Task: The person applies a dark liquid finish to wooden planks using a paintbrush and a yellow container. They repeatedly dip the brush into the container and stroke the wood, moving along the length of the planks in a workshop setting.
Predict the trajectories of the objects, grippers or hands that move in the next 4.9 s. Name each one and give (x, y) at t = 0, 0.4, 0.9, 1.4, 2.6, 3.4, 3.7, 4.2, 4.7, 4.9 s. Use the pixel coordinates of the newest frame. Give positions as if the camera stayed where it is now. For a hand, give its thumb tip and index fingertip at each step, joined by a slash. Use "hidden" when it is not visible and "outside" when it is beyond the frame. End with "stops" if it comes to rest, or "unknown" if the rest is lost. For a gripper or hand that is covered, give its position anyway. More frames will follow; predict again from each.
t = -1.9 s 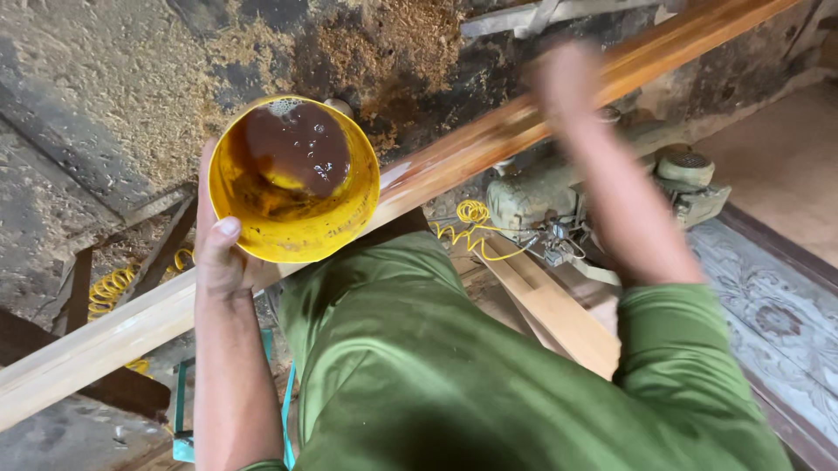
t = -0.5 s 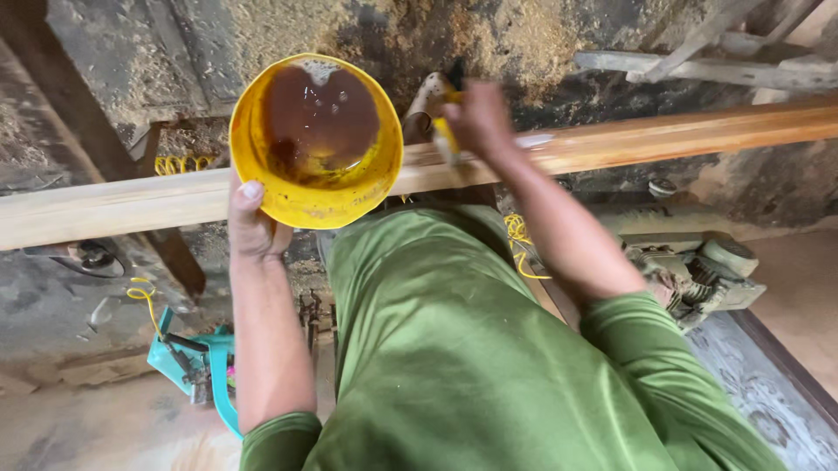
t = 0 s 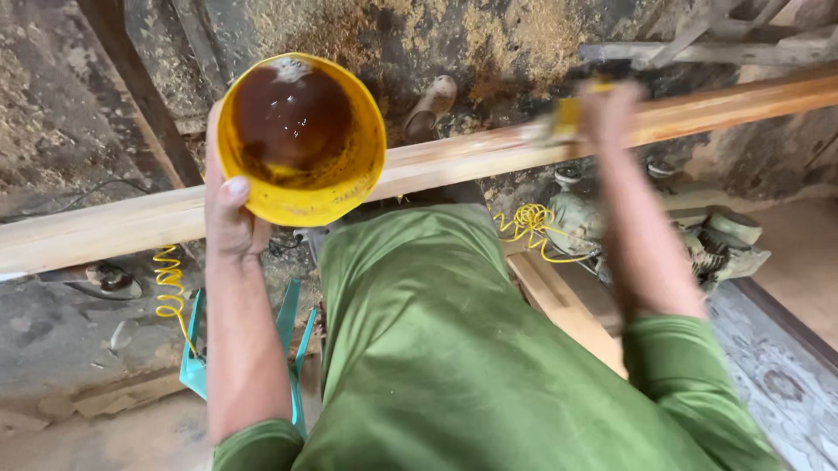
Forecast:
yellow plastic container: (300, 139) (354, 133) (450, 126) (447, 135) (350, 148) (422, 181) (374, 215) (267, 240) (161, 245) (158, 219)
paintbrush with yellow and black handle: (576, 110) (530, 145) (505, 136) (533, 152) (558, 169) (556, 173) (540, 146) (545, 89) (394, 121) (550, 102)
left hand: (247, 182)/(236, 95) (322, 172)/(270, 89) (430, 168)/(385, 82) (417, 157)/(391, 86) (313, 196)/(305, 108) (391, 234)/(374, 171) (354, 282)/(332, 215) (247, 313)/(233, 250) (101, 312)/(74, 223) (100, 284)/(74, 203)
right hand: (585, 69)/(591, 79) (560, 139)/(568, 144) (494, 143)/(503, 144) (564, 135)/(553, 138) (565, 159)/(569, 166) (558, 158)/(565, 163) (555, 128)/(558, 135) (546, 66)/(556, 73) (402, 104)/(398, 94) (546, 83)/(559, 91)

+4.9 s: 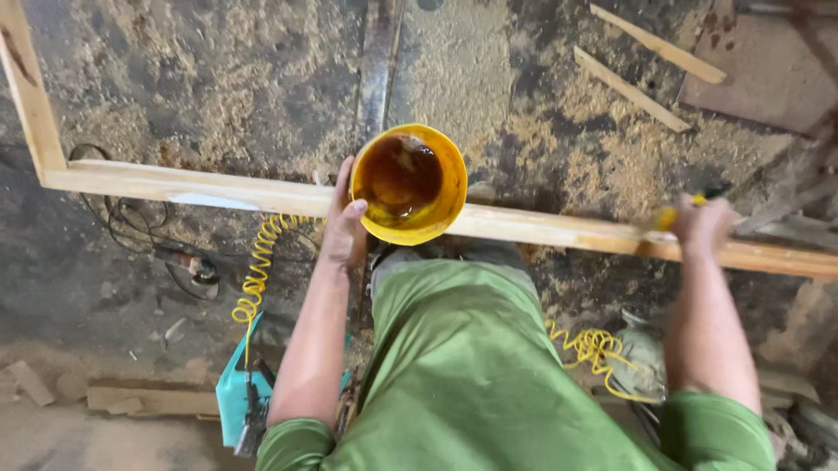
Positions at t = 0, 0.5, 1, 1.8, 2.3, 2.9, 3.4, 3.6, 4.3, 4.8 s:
yellow plastic container: (409, 184) (407, 177) (464, 180) (418, 173) (379, 160) (341, 165) (308, 159) (283, 167) (298, 156) (353, 150)
paintbrush with yellow and black handle: (672, 217) (466, 183) (742, 239) (742, 230) (457, 173) (564, 200) (520, 199) (647, 223) (568, 226) (447, 189)
left hand: (363, 208)/(355, 161) (378, 209)/(376, 171) (437, 200)/(434, 169) (380, 189)/(388, 167) (333, 187)/(332, 140) (291, 197)/(301, 145) (261, 192)/(272, 167) (240, 201)/(263, 166) (259, 181)/(275, 153) (310, 165)/(328, 146)
right hand: (671, 202)/(681, 210) (474, 177)/(483, 183) (711, 206)/(712, 219) (724, 193)/(728, 203) (463, 163)/(475, 175) (560, 181)/(572, 188) (538, 188)/(548, 197) (651, 212)/(658, 218) (574, 206)/(579, 208) (445, 172)/(455, 182)

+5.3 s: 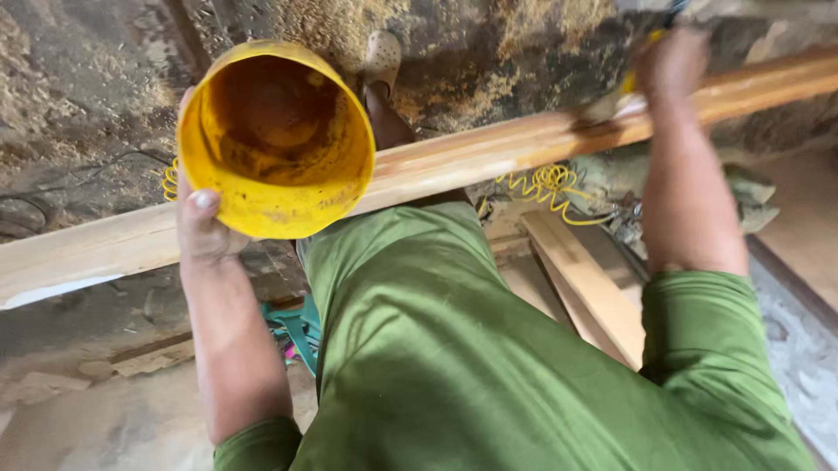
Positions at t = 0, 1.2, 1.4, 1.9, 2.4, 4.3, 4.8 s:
yellow plastic container: (276, 140) (444, 135) (403, 136) (305, 138) (283, 173) (140, 232) (153, 224)
paintbrush with yellow and black handle: (635, 76) (507, 137) (504, 138) (576, 129) (510, 144) (446, 111) (299, 122)
left hand: (216, 195)/(210, 106) (435, 176)/(353, 82) (393, 178)/(307, 94) (281, 196)/(212, 117) (241, 238)/(218, 153) (92, 311)/(98, 232) (100, 305)/(98, 224)
right hand: (643, 32)/(656, 40) (506, 125)/(510, 130) (524, 121)/(524, 130) (598, 103)/(615, 104) (504, 136)/(519, 128) (435, 89)/(446, 95) (286, 105)/(306, 110)

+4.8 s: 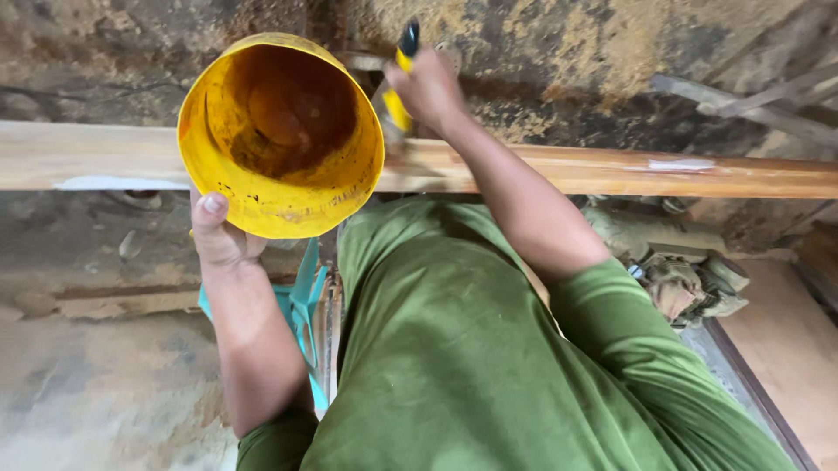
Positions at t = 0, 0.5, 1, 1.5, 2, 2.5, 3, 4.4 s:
yellow plastic container: (280, 136) (279, 136) (306, 161) (378, 246) (388, 291) (179, 273) outside outside
paintbrush with yellow and black handle: (398, 89) (623, 112) (355, 170) (418, 237) (435, 284) (300, 256) (62, 195) outside
left hand: (222, 199)/(218, 123) (216, 203)/(191, 101) (291, 217)/(210, 124) (368, 284)/(298, 218) (367, 334)/(312, 259) (137, 336)/(101, 253) outside outside
right hand: (394, 69)/(407, 80) (632, 91)/(650, 99) (350, 169)/(359, 164) (414, 229)/(424, 230) (428, 278)/(443, 279) (322, 247)/(322, 246) (75, 186)/(83, 195) outside

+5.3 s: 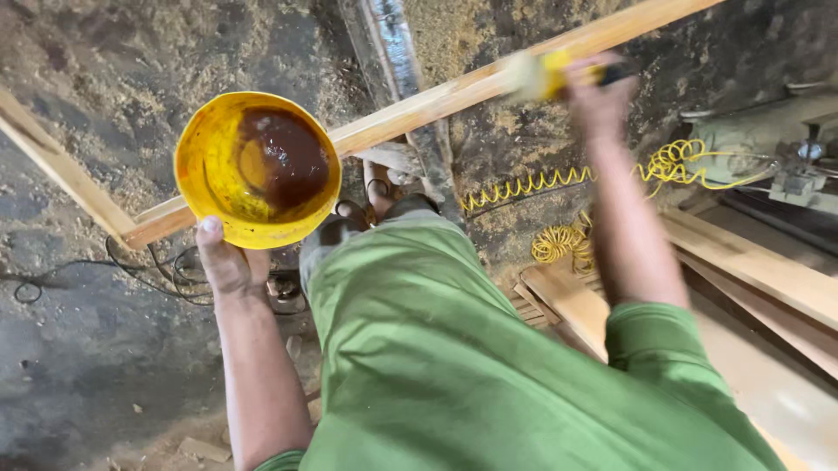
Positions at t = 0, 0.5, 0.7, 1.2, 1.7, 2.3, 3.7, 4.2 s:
yellow plastic container: (258, 170) (280, 149) (252, 173) (93, 251) outside outside outside outside
paintbrush with yellow and black handle: (560, 73) (454, 114) (648, 32) (243, 132) (423, 54) outside (294, 94) (209, 141)
left hand: (219, 221)/(224, 166) (241, 199)/(238, 141) (214, 217)/(209, 163) (39, 314)/(43, 252) outside outside outside outside
right hand: (576, 60)/(589, 61) (462, 130)/(463, 130) (644, 26)/(646, 21) (234, 112)/(255, 123) (414, 24)/(421, 25) outside (277, 79)/(286, 79) (195, 115)/(205, 121)

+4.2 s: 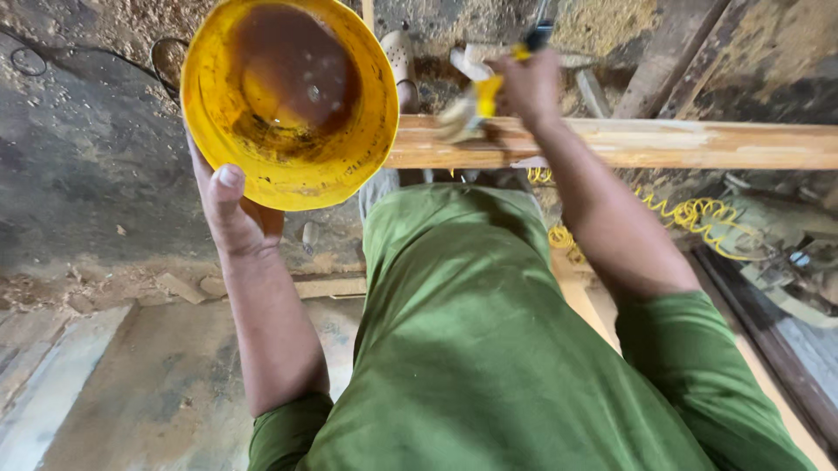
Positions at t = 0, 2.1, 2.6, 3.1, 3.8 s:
yellow plastic container: (289, 101) (672, 85) (696, 98) (606, 103) (503, 120)
paintbrush with yellow and black handle: (495, 86) (821, 108) (679, 96) (597, 105) (532, 77)
left hand: (240, 170)/(207, 78) (669, 121)/(617, 51) (696, 141)/(642, 69) (601, 154)/(531, 85) (475, 187)/(432, 101)
right hand: (501, 55)/(503, 64) outside (702, 79)/(699, 77) (612, 95)/(618, 94) (535, 100)/(541, 94)

